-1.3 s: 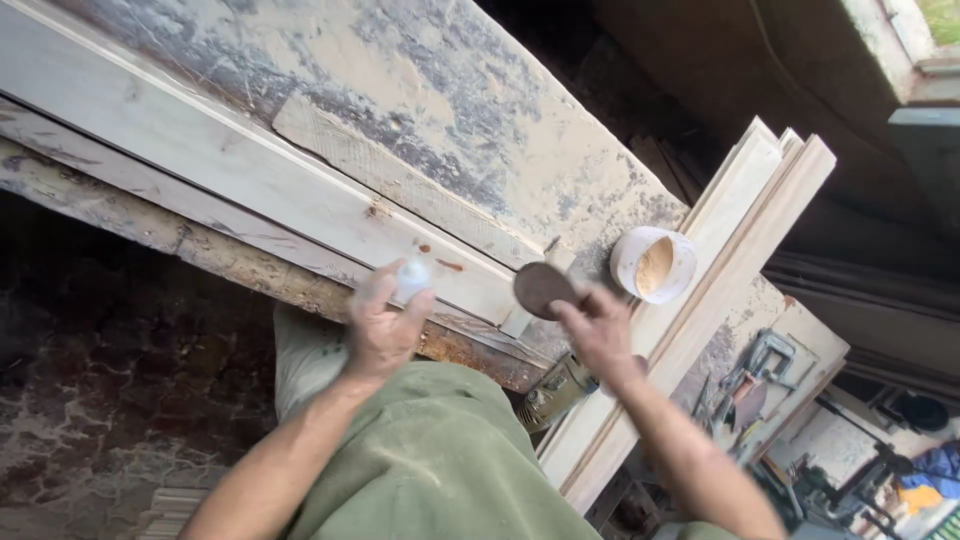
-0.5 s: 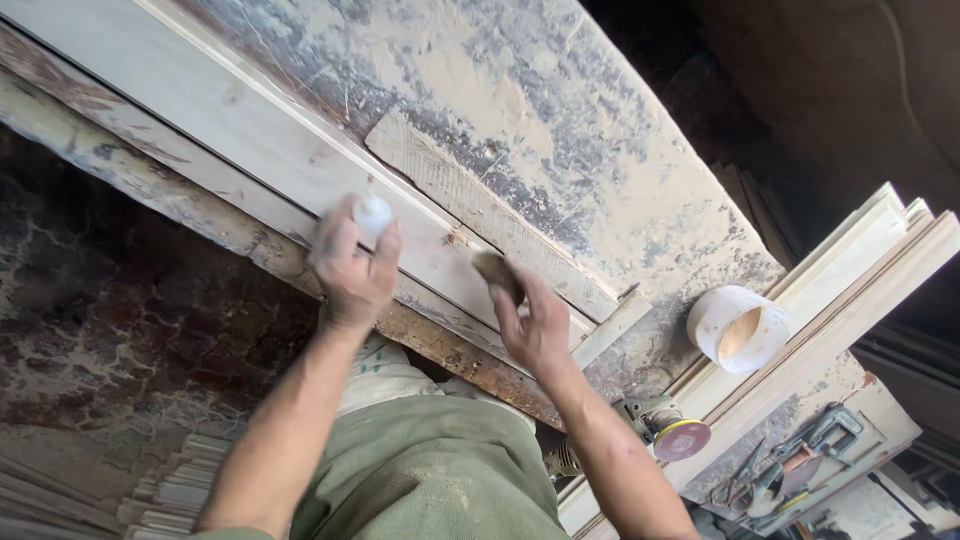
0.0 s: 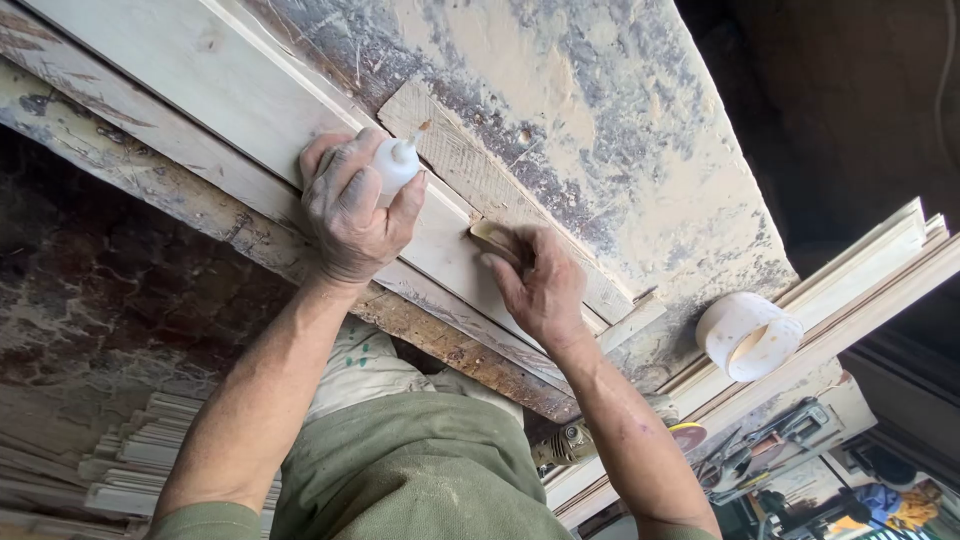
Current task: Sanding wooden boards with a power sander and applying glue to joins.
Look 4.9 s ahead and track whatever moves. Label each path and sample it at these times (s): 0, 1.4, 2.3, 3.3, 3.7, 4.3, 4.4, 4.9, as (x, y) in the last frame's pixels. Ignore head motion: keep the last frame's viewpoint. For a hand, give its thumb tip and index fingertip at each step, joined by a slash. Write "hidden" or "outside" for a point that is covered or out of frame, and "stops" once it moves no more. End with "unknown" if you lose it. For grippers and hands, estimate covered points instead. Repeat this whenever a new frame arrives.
small white glue bottle: (393, 165) (425, 184) (459, 216) (331, 84) (338, 100) (349, 96) (354, 99) (341, 89)
round sandpaper disc: (498, 240) (521, 251) (571, 325) (574, 282) (443, 176) (515, 229) (492, 216) (514, 251)
left hand: (426, 165)/(389, 180) (441, 197)/(412, 197) (443, 212)/(435, 218) (358, 95)/(335, 108) (359, 106)/(337, 108) (361, 88)/(352, 86) (362, 88)/(350, 70) (359, 90)/(340, 76)
right hand: (485, 259)/(510, 243) (513, 257)/(538, 266) (567, 324)/(573, 343) (564, 287)/(580, 289) (438, 176)/(463, 190) (498, 223)/(516, 234) (475, 204)/(487, 208) (508, 249)/(511, 247)

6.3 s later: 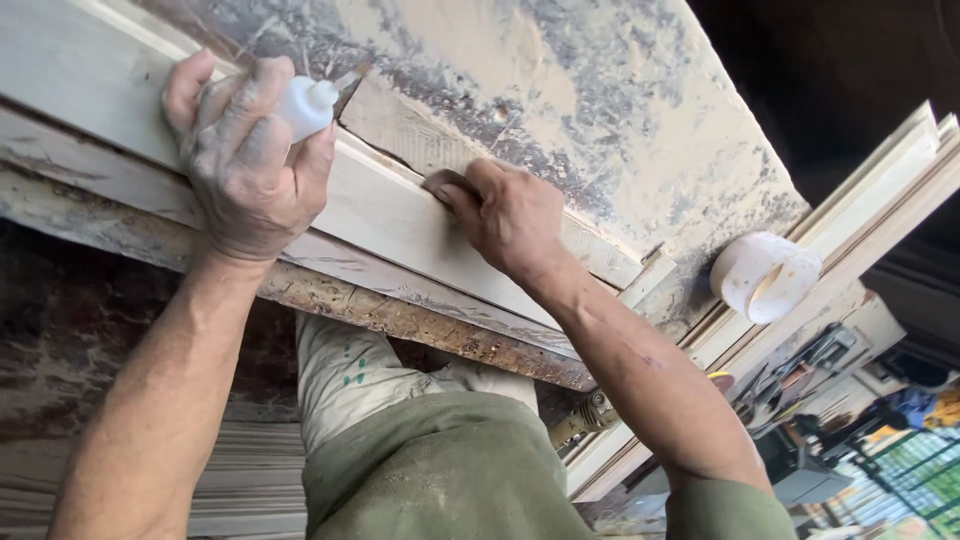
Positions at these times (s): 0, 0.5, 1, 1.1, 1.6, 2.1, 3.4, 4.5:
small white glue bottle: (305, 106) (323, 123) (439, 213) (440, 213) (443, 216) (425, 230) outside (8, 118)
round sandpaper disc: (449, 185) (500, 220) (542, 244) (543, 244) (546, 243) (544, 243) (219, 171) (220, 166)
left hand: (327, 102)/(305, 73) (339, 112)/(333, 121) (425, 209)/(415, 217) (425, 211)/(416, 218) (426, 220)/(415, 226) (412, 229)/(402, 237) outside outside
right hand: (444, 188)/(473, 203) (486, 214)/(502, 223) (524, 239)/(547, 246) (523, 239)/(546, 247) (526, 238)/(547, 246) (524, 239)/(546, 246) (259, 189)/(307, 205) (256, 182)/(294, 213)

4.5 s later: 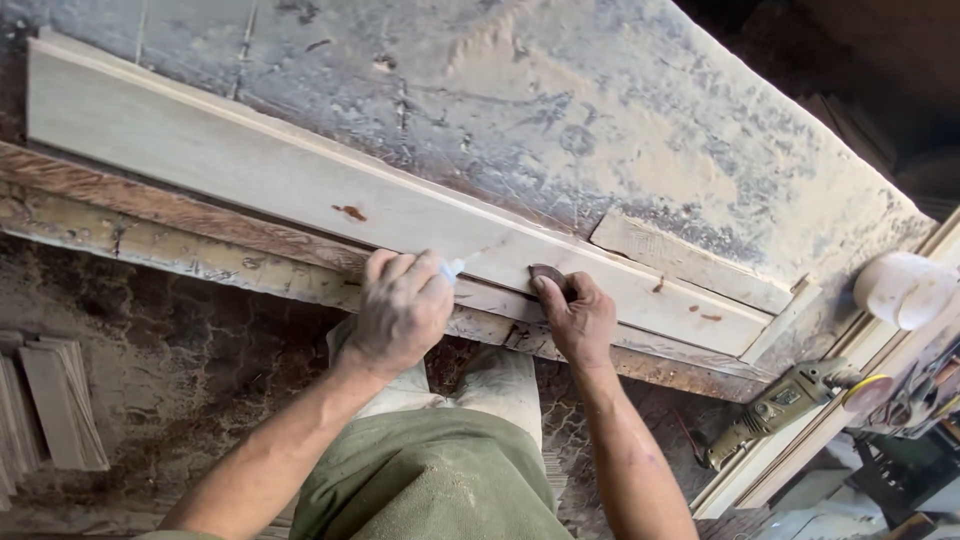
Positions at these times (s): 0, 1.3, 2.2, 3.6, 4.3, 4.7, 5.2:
small white glue bottle: (447, 272) (543, 289) (561, 339) (386, 260) (204, 164) (207, 156) (215, 169)
round sandpaper disc: (547, 279) (641, 337) (693, 345) (554, 294) (450, 247) (443, 263) (357, 239)
left hand: (443, 275)/(440, 287) (543, 295)/(536, 304) (571, 353)/(563, 339) (409, 269)/(389, 262) (226, 183)/(204, 168) (233, 184)/(205, 166) (246, 183)/(216, 152)
right hand: (538, 279)/(555, 293) (608, 343)/(627, 321) (871, 297)/(863, 288) (552, 302)/(540, 277) (445, 277)/(441, 229) (449, 289)/(436, 247) (383, 260)/(360, 222)

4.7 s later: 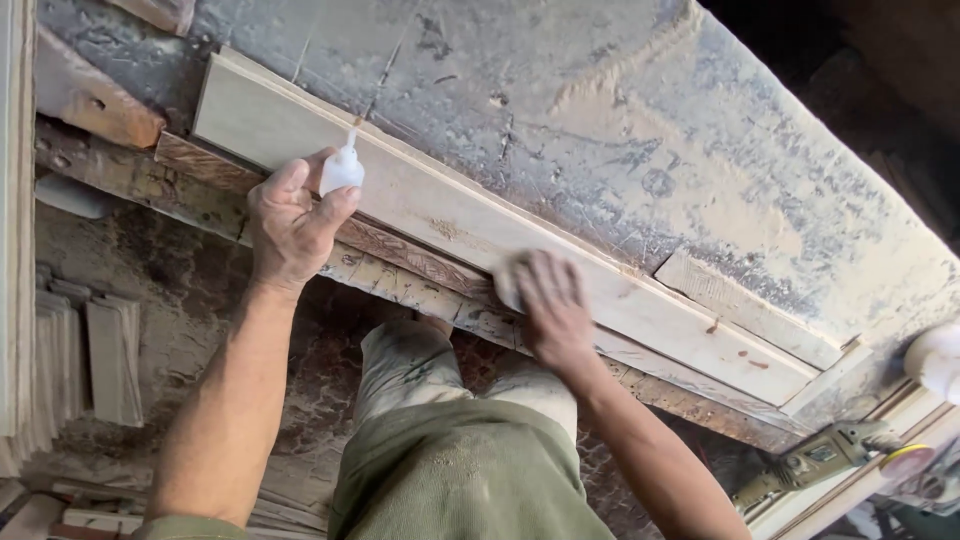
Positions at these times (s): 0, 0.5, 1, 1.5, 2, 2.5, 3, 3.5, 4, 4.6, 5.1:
small white glue bottle: (342, 171) (347, 183) (461, 259) (542, 295) (547, 302) (589, 315) (589, 317) (293, 168) (404, 267) (406, 273) (307, 246)
round sandpaper disc: (516, 283) (447, 254) (496, 275) (661, 333) (668, 333) (666, 332) (663, 331) (372, 233) (539, 312) (538, 311) (500, 297)
left hand: (359, 197)/(338, 178) (370, 197)/(348, 168) (479, 274)/(458, 269) (548, 302)/(534, 308) (554, 309)/(545, 313) (587, 325)/(577, 329) (582, 321)/(582, 322) (321, 185)/(299, 170) (416, 272)/(398, 281) (416, 280)/(399, 291) (325, 251)/(319, 258)
right hand: (513, 307)/(509, 267) (461, 274)/(448, 237) (499, 301)/(502, 264) (641, 344)/(659, 314) (645, 343)/(665, 315) (642, 344)/(662, 315) (641, 347)/(660, 317) (399, 271)/(374, 228) (526, 335)/(529, 298) (529, 335)/(531, 299) (494, 315)/(491, 280)

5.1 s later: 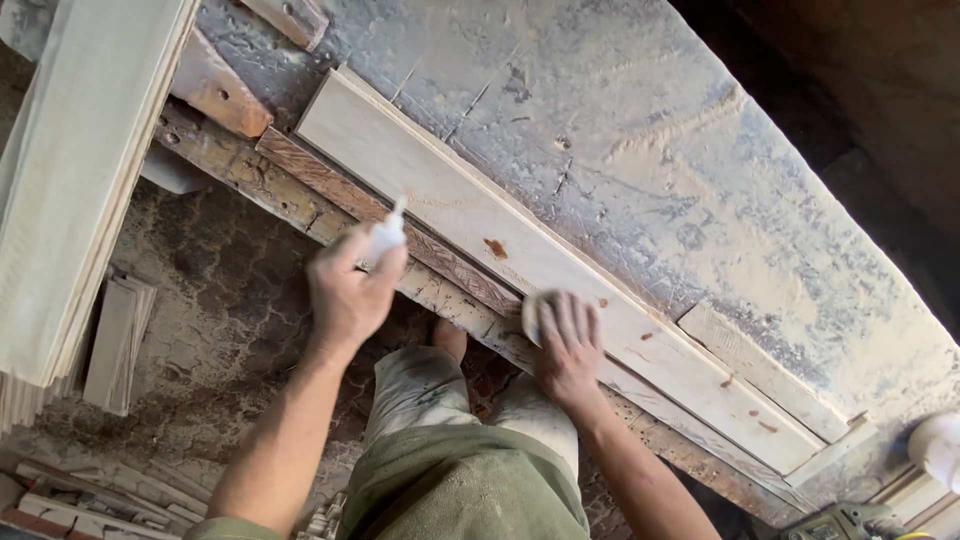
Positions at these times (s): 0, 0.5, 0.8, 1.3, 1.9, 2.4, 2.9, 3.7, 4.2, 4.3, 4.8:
small white glue bottle: (382, 240) (326, 278) (362, 275) (397, 290) (629, 387) (658, 429) (637, 401) (674, 411) (685, 406) (693, 413) (742, 436)
round sandpaper disc: (543, 316) (400, 213) (527, 301) (440, 265) (730, 414) (777, 455) (658, 398) (792, 451) (795, 453) (793, 451) (786, 447)
left hand: (398, 247)/(391, 253) (343, 292)/(327, 266) (373, 292)/(362, 266) (413, 301)/(406, 279) (643, 410)/(642, 384) (673, 446)/(672, 420) (656, 420)/(649, 413) (695, 429)/(680, 425) (705, 425)/(692, 422) (711, 432)/(698, 429) (762, 456)/(750, 451)
right hand: (531, 335)/(534, 300) (441, 256)/(420, 210) (536, 329)/(551, 280) (456, 297)/(450, 254) (740, 422)/(763, 413) (788, 468)/(810, 454) (685, 427)/(686, 407) (808, 465)/(832, 454) stops

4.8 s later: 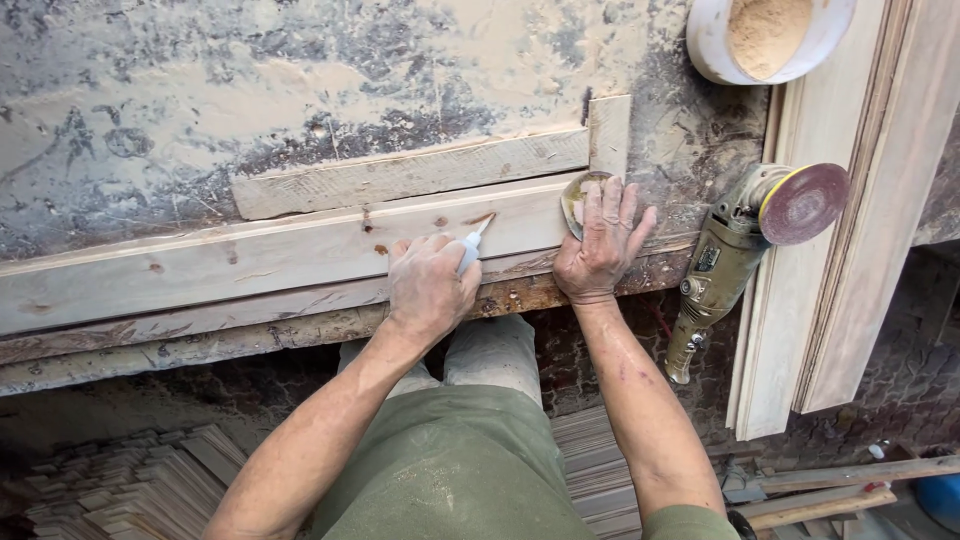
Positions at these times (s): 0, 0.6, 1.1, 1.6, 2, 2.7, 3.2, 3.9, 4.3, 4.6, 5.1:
small white glue bottle: (466, 251) (387, 319) (344, 318) (623, 168) (724, 142) stops
round sandpaper disc: (586, 202) (563, 205) (462, 292) (745, 154) (745, 154) (745, 154) (745, 154) (745, 154) hidden hidden hidden
olive green power sander: (722, 266) (722, 266) (722, 266) (722, 266) (737, 251) (412, 462) (176, 521) (15, 448) outside outside outside
left hand: (479, 259)/(461, 266) (407, 335)/(390, 323) (366, 345)/(344, 301) (633, 194)/(641, 175) (716, 169)/(718, 150) outside/(402, 510) outside (47, 538)/(44, 481) outside outside outside
right hand: (580, 223)/(591, 184) (558, 223)/(558, 190) (471, 321)/(466, 314) (689, 272)/(762, 260) (697, 256)/(760, 240) (398, 531)/(389, 428) outside/(162, 498) outside/(29, 427) outside outside outside

